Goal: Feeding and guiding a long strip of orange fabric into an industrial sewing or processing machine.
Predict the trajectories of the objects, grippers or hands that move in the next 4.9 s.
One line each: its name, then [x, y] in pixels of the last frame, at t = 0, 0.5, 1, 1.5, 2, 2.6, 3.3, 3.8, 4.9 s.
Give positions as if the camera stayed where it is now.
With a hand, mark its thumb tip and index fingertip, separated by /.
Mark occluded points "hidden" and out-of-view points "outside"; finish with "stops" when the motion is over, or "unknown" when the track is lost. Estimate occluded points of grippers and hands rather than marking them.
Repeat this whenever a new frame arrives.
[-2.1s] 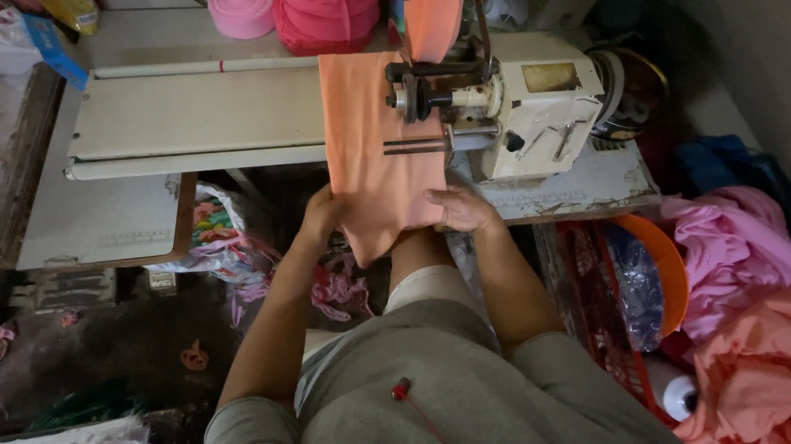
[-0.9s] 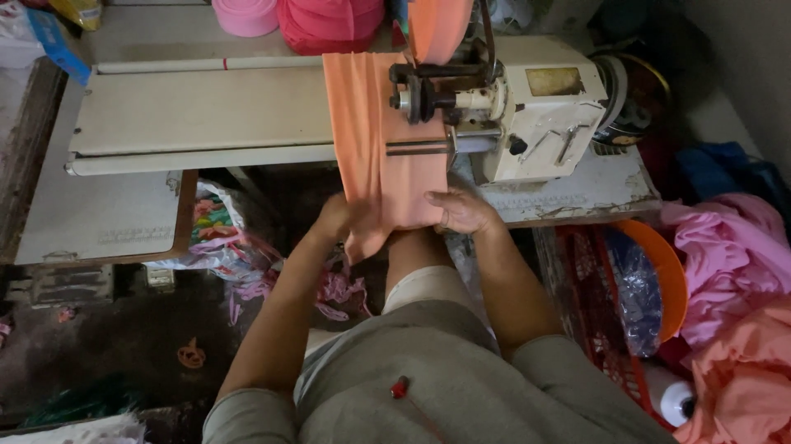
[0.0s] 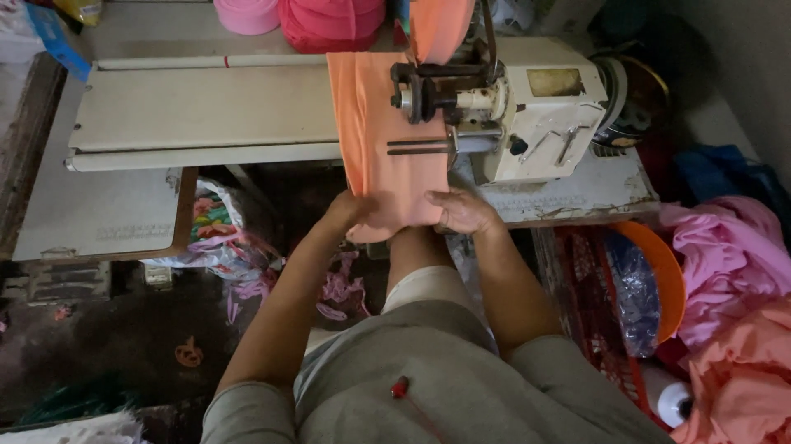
left hand: [375, 204]/[367, 191] [377, 207]/[376, 205] [371, 199]/[373, 193] [367, 201]/[369, 197] [375, 198]/[378, 193] [376, 199]/[376, 195] [372, 208]/[366, 201] [371, 201]/[369, 196] [384, 196]/[381, 202]

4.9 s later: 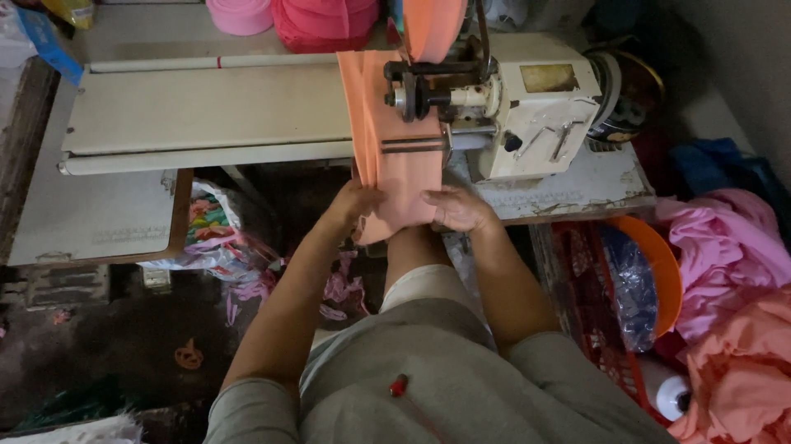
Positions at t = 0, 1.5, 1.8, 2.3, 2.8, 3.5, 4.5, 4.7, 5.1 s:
orange fabric strip: [394, 153] [400, 154] [402, 155] [401, 156] [401, 156] [399, 157] [404, 155] [408, 152] [411, 157]
left hand: [383, 195]/[380, 202] [384, 194]/[388, 183] [388, 192]/[392, 179] [389, 193]/[395, 180] [387, 194]/[390, 184] [387, 195]/[390, 180] [382, 192]/[388, 183] [390, 187]/[395, 181] [396, 189]/[395, 185]

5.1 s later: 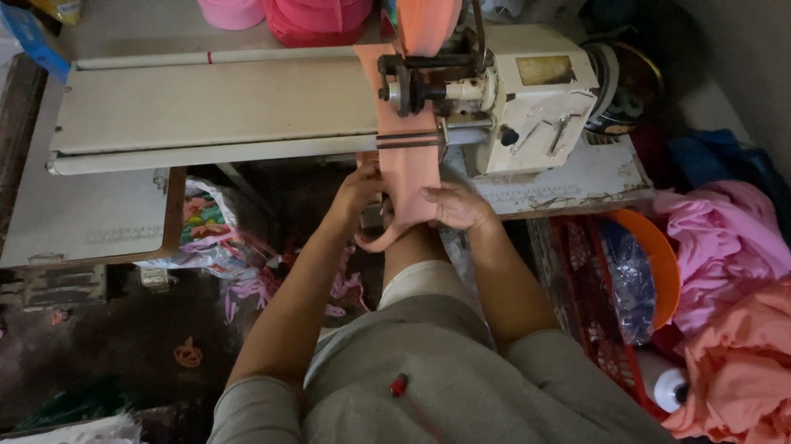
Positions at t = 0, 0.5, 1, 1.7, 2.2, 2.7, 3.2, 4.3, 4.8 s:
left hand: [391, 185]/[390, 181] [385, 183]/[391, 176] [381, 192]/[387, 185] [391, 185]/[395, 175] [390, 191]/[394, 173] [386, 188]/[391, 177] [388, 187]/[390, 181] [395, 175]/[400, 159] [394, 172]/[402, 165]

